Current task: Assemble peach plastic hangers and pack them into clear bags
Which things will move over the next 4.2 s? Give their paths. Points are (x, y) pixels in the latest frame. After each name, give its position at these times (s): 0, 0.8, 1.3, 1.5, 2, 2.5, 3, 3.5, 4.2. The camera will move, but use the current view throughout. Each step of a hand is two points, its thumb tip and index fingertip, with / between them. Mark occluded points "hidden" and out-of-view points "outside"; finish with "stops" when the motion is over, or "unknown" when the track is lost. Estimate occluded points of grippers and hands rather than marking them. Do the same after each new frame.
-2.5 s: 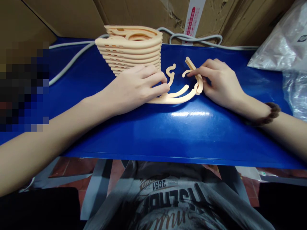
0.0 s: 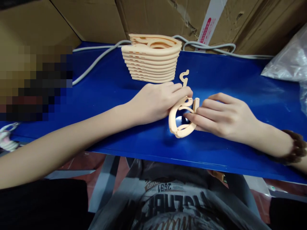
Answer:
peach folding plastic hanger: (183, 118) (182, 111) (186, 115) (185, 109) (179, 104) stops
small peach plastic hook: (184, 79) (184, 79) (186, 77) (193, 78) (194, 85) (196, 88) (201, 83) (208, 81) (209, 85)
left hand: (180, 100)/(186, 99) (187, 107)/(190, 99) (190, 102)/(186, 101) (186, 96)/(185, 102) (180, 90)/(180, 95) (177, 93)/(177, 98) (178, 91)/(180, 95) (175, 92)/(179, 97) (176, 92)/(178, 96)
right hand: (190, 122)/(192, 117) (202, 93)/(197, 92) (192, 87)/(183, 88) (201, 87)/(196, 86) (201, 88)/(198, 88) (202, 89)/(202, 91) (204, 84)/(206, 88) (211, 78)/(215, 82) (208, 88)/(202, 91)

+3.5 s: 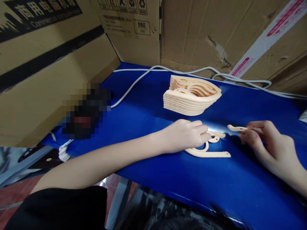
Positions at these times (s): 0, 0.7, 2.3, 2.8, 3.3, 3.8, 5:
peach folding plastic hanger: (205, 146) (206, 146) (211, 142) (202, 132) (199, 126) (202, 126) (204, 128)
small peach plastic hook: (237, 129) (237, 133) hidden (227, 140) (228, 135) (229, 134) hidden
left hand: (202, 133)/(204, 134) (203, 133)/(203, 134) (208, 158)/(213, 147) (206, 146)/(206, 137) (204, 141)/(205, 134) (206, 140)/(206, 134) (205, 140)/(209, 134)
right hand: (243, 131)/(245, 131) (238, 137)/(229, 135) unknown

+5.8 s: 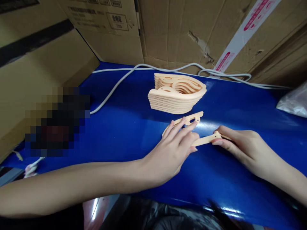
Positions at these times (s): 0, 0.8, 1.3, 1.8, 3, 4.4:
peach folding plastic hanger: (193, 130) (204, 124) (202, 128) (200, 129) (199, 141) (206, 141)
small peach plastic hook: (223, 136) (229, 132) (226, 137) (223, 139) (226, 151) (219, 129)
left hand: (194, 146)/(198, 140) (208, 139)/(203, 136) (204, 142)/(202, 137) (203, 144)/(201, 139) (197, 139)/(201, 135) (190, 131)/(201, 126)
right hand: (212, 141)/(219, 148) (226, 137)/(229, 142) (225, 143)/(229, 148) (220, 145)/(222, 145) (211, 161)/(218, 141) (211, 162)/(210, 135)

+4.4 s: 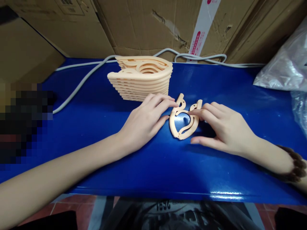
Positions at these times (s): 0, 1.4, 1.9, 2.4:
peach folding plastic hanger: (184, 121) (189, 121) (141, 54) (141, 60)
left hand: (167, 114)/(177, 107) (182, 135)/(190, 102) (142, 71)/(141, 29) (141, 73)/(140, 43)
right hand: (189, 141)/(189, 115) (214, 95)/(214, 97) (200, 111)/(199, 113) (198, 111)/(198, 114)

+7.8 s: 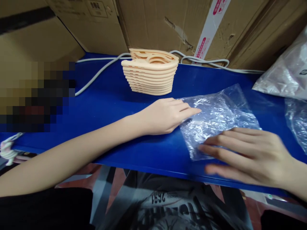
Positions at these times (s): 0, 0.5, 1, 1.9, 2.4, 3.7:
peach folding plastic hanger: (151, 59) (151, 59) (151, 59) (151, 59) (151, 59) (204, 116)
clear plastic bag: (218, 121) (214, 121) (214, 116) (210, 119) (206, 115) (206, 115)
left hand: (182, 114)/(198, 112) (185, 143)/(194, 108) (185, 129)/(192, 102) (185, 125)/(202, 97) (150, 58)/(137, 21) (201, 138)/(197, 94)
right hand: (207, 163)/(202, 149) (240, 106)/(235, 98) (218, 119)/(210, 115) (230, 129)/(218, 104) (228, 126)/(217, 103) (219, 119)/(222, 123)

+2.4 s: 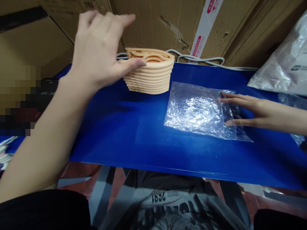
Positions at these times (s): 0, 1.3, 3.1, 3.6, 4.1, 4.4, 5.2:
peach folding plastic hanger: (149, 58) (200, 112) hidden (251, 99) (214, 102) (202, 99) (190, 95)
left hand: (146, 56)/(131, 19) (198, 134)/(193, 91) (191, 120)/(198, 85) (181, 128)/(182, 101) (182, 130)/(185, 105) (183, 128)/(192, 109) (182, 126)/(194, 117)
right hand: (225, 122)/(214, 100) (216, 114)/(218, 119) unknown

